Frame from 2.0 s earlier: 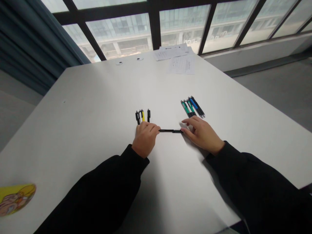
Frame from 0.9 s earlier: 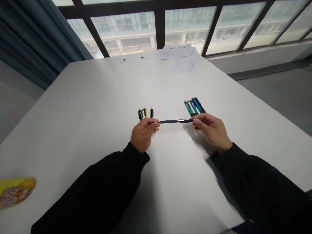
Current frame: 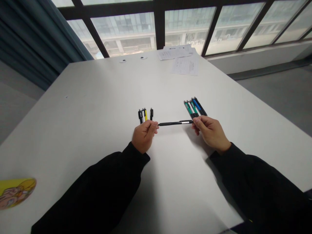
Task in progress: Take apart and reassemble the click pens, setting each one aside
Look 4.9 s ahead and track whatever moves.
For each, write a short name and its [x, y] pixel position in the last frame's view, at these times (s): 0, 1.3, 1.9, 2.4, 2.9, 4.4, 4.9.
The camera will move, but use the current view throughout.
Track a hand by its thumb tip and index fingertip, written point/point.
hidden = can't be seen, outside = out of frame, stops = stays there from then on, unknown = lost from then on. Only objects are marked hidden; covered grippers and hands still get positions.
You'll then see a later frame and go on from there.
black click pen: [175, 123] [161, 146] [160, 145] [161, 143] [161, 138] [153, 133] [148, 130]
thin ink refill: hidden hidden hidden hidden hidden [178, 136] [173, 132]
left hand: [156, 122]/[157, 129] [178, 143]/[171, 145] [176, 138]/[169, 149] [177, 138]/[178, 138] [179, 140]/[179, 135] [174, 132]/[166, 137] [169, 127]/[159, 133]
right hand: [193, 118]/[194, 128] [180, 135]/[189, 151] [181, 138]/[182, 142] [181, 143]/[184, 139] [182, 137]/[183, 139] [186, 134]/[183, 131] [191, 135]/[193, 137]

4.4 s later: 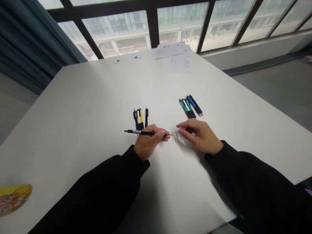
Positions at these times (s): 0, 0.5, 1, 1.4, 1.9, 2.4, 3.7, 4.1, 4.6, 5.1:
black click pen: [145, 133] [141, 130] [142, 129] [143, 129] [147, 132] [139, 130] [158, 136] [174, 132] [177, 132] [178, 131]
thin ink refill: [172, 135] [167, 131] [169, 130] [169, 130] [174, 134] [182, 130] [175, 129] stops
left hand: [167, 131]/[159, 136] [161, 127]/[153, 133] [161, 126]/[153, 132] [162, 126]/[154, 132] [169, 131]/[162, 136] [160, 125]/[156, 129] [176, 139]/[174, 135] [165, 136]/[166, 132] [166, 136]/[169, 134] [152, 132]/[141, 141]
right hand: [179, 132]/[177, 129] [185, 133]/[187, 135] [184, 131]/[184, 131] [184, 130]/[184, 130] [178, 137]/[180, 137] [192, 129]/[194, 132] [177, 141]/[178, 137] [190, 133]/[192, 131] [195, 133]/[193, 132] [195, 127]/[199, 127]

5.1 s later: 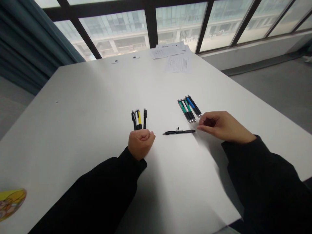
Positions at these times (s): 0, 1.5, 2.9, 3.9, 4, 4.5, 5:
black click pen: [179, 132] [180, 159] [178, 157] stops
thin ink refill: [176, 130] [176, 130] [193, 129] [185, 134] hidden hidden hidden
small pen spring: hidden [181, 128] [181, 128] [181, 128] [181, 128] [182, 129] [188, 132]
left hand: [152, 133]/[140, 143] [185, 157]/[186, 152] [184, 160]/[179, 155] [183, 157]/[178, 151] stops
right hand: [196, 128]/[200, 128] [190, 142]/[188, 139] [201, 117]/[199, 119] [185, 137]/[186, 136] [185, 133]/[185, 132] [184, 131]/[185, 132] [189, 125]/[195, 134]

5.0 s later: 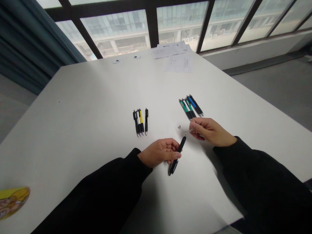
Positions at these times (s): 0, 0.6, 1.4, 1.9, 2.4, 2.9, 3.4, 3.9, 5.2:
black click pen: [178, 155] [178, 156] [178, 156] [179, 156] [178, 156] [178, 155] [178, 162] [178, 160] [181, 128]
silver pen tip cone: [179, 127] [179, 127] [179, 127] [179, 127] [189, 129] [187, 132] [189, 141] [188, 140] hidden
left hand: [184, 156]/[179, 152] [185, 157]/[179, 153] [185, 156]/[179, 152] [186, 156]/[179, 153] [184, 156]/[178, 152] [184, 156]/[179, 153] [185, 160]/[180, 156] [185, 159]/[179, 155] [173, 135]/[172, 135]
right hand: [190, 124]/[195, 134] [187, 127]/[194, 136] [186, 130]/[187, 134] [184, 130]/[176, 125] [189, 129]/[185, 123] [187, 135]/[182, 128] [183, 139]/[192, 144] [186, 135]/[189, 142] [189, 125]/[188, 124]

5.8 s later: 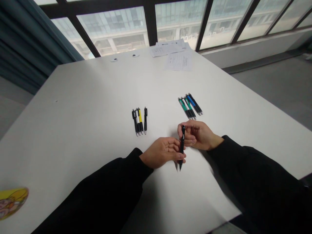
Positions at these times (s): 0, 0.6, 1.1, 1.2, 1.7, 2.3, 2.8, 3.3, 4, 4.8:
black click pen: [182, 148] [164, 127] [183, 111] [184, 110] [180, 109] stops
black click pen: [146, 120] [146, 120] [146, 120] [146, 120] [146, 120] [162, 122] [169, 125] [167, 119] [168, 121] [169, 124]
left hand: [187, 157]/[183, 150] [175, 135]/[168, 134] [163, 130]/[159, 132] [157, 129]/[153, 130] [149, 126]/[144, 126] [155, 128]/[155, 129] [158, 129]/[158, 130] [150, 124]/[147, 120] [150, 123]/[150, 125] [151, 123]/[152, 131]
right hand: [181, 123]/[181, 135] [172, 145]/[182, 146] [185, 123]/[191, 127] [186, 121]/[192, 125] [187, 121]/[194, 125] [183, 122]/[183, 117] [186, 120]/[186, 118] [185, 120]/[187, 118] [188, 118]/[189, 123] [188, 117]/[191, 128]

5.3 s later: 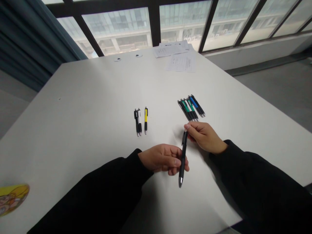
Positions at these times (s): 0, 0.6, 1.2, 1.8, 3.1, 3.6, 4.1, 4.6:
black click pen: [183, 158] [163, 150] [160, 148] [159, 154] [159, 156] [152, 141] [151, 136] [152, 135]
silver pen tip cone: hidden hidden hidden hidden [180, 140] [184, 131] [184, 132] [180, 129]
left hand: [182, 163]/[185, 164] [176, 146]/[172, 152] [172, 140]/[169, 153] [177, 145]/[175, 152] [174, 145]/[171, 151] [167, 130]/[169, 142] [167, 130]/[172, 134] [167, 130]/[173, 134]
right hand: [184, 125]/[191, 138] [178, 135]/[190, 147] [179, 136]/[183, 144] [179, 140]/[182, 145] [182, 141]/[182, 141] [185, 133]/[184, 130] [185, 134]/[184, 134] [182, 134]/[178, 128]

